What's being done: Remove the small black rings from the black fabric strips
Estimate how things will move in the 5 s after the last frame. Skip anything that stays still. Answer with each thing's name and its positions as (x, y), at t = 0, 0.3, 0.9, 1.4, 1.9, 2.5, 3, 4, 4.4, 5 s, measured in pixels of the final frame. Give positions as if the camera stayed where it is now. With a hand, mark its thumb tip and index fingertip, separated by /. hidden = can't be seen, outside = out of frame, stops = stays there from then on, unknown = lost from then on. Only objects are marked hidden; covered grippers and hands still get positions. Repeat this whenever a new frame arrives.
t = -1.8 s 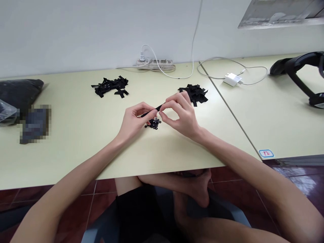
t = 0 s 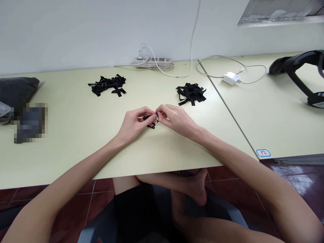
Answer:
black fabric strip: (155, 115) (156, 114) (156, 114) (157, 113) (148, 100) (151, 103) (152, 104) (154, 112) (154, 112) (155, 115)
left hand: (159, 116)/(157, 119) (160, 115)/(157, 117) (160, 114)/(156, 119) (160, 114)/(157, 117) (149, 102)/(146, 106) (153, 104)/(150, 108) (153, 105)/(151, 109) (156, 113)/(155, 114) (154, 112)/(154, 114) (155, 116)/(154, 118)
right hand: (159, 114)/(159, 117) (158, 114)/(160, 118) (158, 116)/(160, 119) (157, 112)/(160, 118) (155, 113)/(156, 117) (155, 116)/(152, 118) (156, 115)/(153, 117) (155, 110)/(155, 114) (156, 113)/(156, 114) (156, 116)/(159, 117)

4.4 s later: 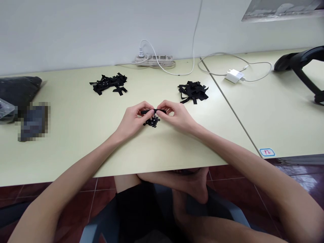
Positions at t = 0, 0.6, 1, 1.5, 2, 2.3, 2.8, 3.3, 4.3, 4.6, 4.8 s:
black fabric strip: (155, 111) (156, 113) (157, 114) (162, 102) (195, 81) hidden hidden hidden hidden hidden hidden
black fabric strip: hidden hidden hidden hidden hidden hidden hidden hidden (108, 86) (141, 94) (152, 104)
left hand: (155, 111)/(155, 113) (156, 115)/(155, 117) (156, 116)/(155, 117) (151, 109)/(150, 113) (150, 109)/(154, 108) (156, 116)/(162, 114) (140, 102)/(146, 101) (122, 99)/(122, 92) (112, 85)/(111, 87) (140, 95)/(138, 94) (151, 103)/(150, 105)
right hand: (157, 112)/(157, 113) (157, 114)/(160, 116) (158, 115)/(158, 116) (163, 100)/(167, 101) (192, 79)/(192, 82) (198, 78)/(196, 80) (166, 110)/(161, 112) (159, 118)/(154, 121) (163, 110)/(159, 114) (164, 102)/(160, 105) (163, 102)/(160, 104)

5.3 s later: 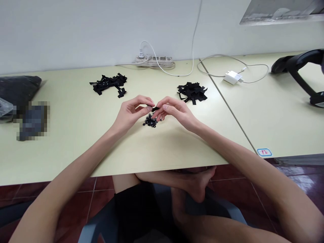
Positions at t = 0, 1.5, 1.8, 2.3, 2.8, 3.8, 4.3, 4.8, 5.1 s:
left hand: (154, 107)/(153, 108) (156, 111)/(154, 110) (155, 110)/(153, 108) (153, 106)/(148, 104) (158, 111)/(157, 109) (162, 114)/(161, 108) (160, 111)/(159, 107) (160, 111)/(157, 110) (161, 113)/(155, 110)
right hand: (161, 105)/(158, 109) (153, 116)/(157, 113) (154, 119)/(157, 114) (153, 118)/(154, 118) (154, 112)/(156, 114) (155, 112)/(162, 119) (153, 117)/(158, 117) (155, 112)/(159, 112) (157, 111)/(157, 113)

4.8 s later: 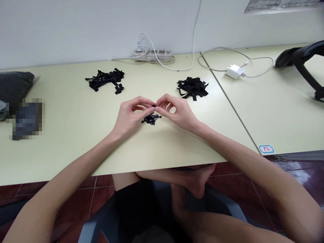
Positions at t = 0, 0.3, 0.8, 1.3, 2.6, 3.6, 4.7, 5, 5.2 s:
black fabric strip: (154, 106) (154, 108) (154, 107) (155, 110) (158, 115) (147, 100) (153, 108) (156, 108) (157, 109)
left hand: (159, 108)/(155, 106) (159, 109)/(154, 107) (158, 110)/(155, 107) (158, 111)/(155, 115) (162, 115)/(157, 119) (151, 99)/(148, 99) (158, 111)/(155, 109) (157, 110)/(158, 106) (156, 111)/(156, 109)
right hand: (154, 109)/(158, 109) (155, 108)/(156, 110) (155, 109)/(158, 109) (159, 109)/(158, 113) (156, 112)/(159, 118) (160, 109)/(158, 112) (154, 108)/(158, 109) (155, 109)/(160, 109) (156, 111)/(158, 111)

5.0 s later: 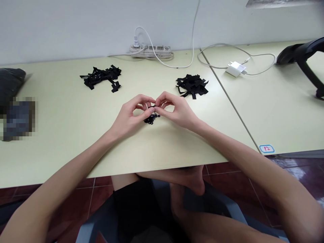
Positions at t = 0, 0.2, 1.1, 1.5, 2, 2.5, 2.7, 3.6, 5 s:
black fabric strip: (153, 107) (155, 108) (178, 78) hidden hidden hidden hidden hidden hidden
black fabric strip: hidden hidden hidden hidden (103, 87) (155, 103) (154, 110) (156, 108) (155, 106)
left hand: (155, 108)/(156, 105) (154, 110)/(153, 108) (141, 97)/(136, 99) (117, 91)/(109, 92) (114, 85)/(110, 87) (152, 107)/(150, 108) (153, 111)/(152, 112) (149, 111)/(151, 112) (155, 110)/(154, 112)
right hand: (152, 108)/(158, 108) (154, 110)/(156, 110) (176, 75)/(175, 77) (195, 70)/(192, 68) (182, 79)/(176, 78) (151, 101)/(154, 106) (151, 104)/(154, 106) (158, 110)/(156, 108) (156, 105)/(156, 106)

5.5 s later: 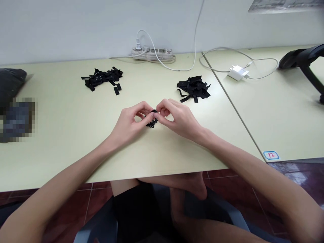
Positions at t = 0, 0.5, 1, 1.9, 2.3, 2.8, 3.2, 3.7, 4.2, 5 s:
black fabric strip: (154, 112) (150, 118) (150, 117) (151, 117) (150, 119) (151, 111) (150, 103) (153, 111) (153, 116) (186, 81)
left hand: (157, 114)/(154, 117) (158, 117)/(157, 121) (156, 117)/(153, 122) (158, 117)/(156, 121) (159, 117)/(156, 124) (158, 111)/(154, 116) (152, 104)/(149, 106) (155, 112)/(153, 114) (153, 118)/(151, 120) (131, 98)/(132, 101)
right hand: (156, 114)/(160, 116) (161, 114)/(161, 120) (161, 112)/(160, 117) (159, 116)/(161, 119) (160, 119)/(161, 122) (158, 107)/(164, 118) (155, 116)/(152, 119) (154, 112)/(155, 111) (155, 118)/(160, 119) (180, 79)/(186, 86)

